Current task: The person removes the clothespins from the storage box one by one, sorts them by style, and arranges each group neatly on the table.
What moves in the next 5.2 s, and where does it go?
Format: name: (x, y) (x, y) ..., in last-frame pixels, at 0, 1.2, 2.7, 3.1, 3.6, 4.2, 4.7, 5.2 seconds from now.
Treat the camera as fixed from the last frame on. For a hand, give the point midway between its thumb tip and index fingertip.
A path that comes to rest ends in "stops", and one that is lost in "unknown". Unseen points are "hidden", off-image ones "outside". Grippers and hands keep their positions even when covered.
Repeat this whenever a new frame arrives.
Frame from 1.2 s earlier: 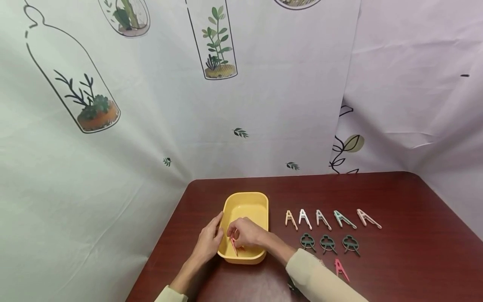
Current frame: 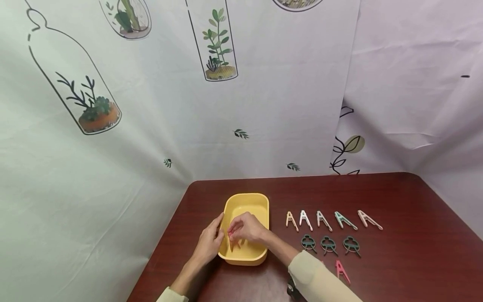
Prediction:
pink clothespin: (233, 240) (270, 220) (357, 270) (361, 272) stops
right hand: (225, 241) (264, 215) (354, 260) (357, 262) (360, 263) (364, 257) (367, 244) unknown

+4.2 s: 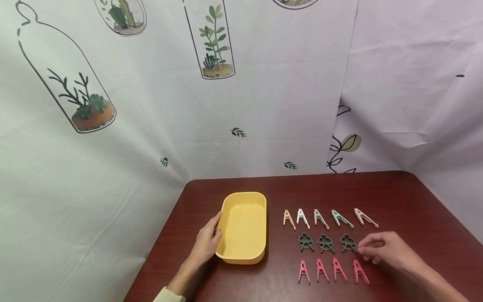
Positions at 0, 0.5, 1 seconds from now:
right hand: (361, 254) (363, 242) unknown

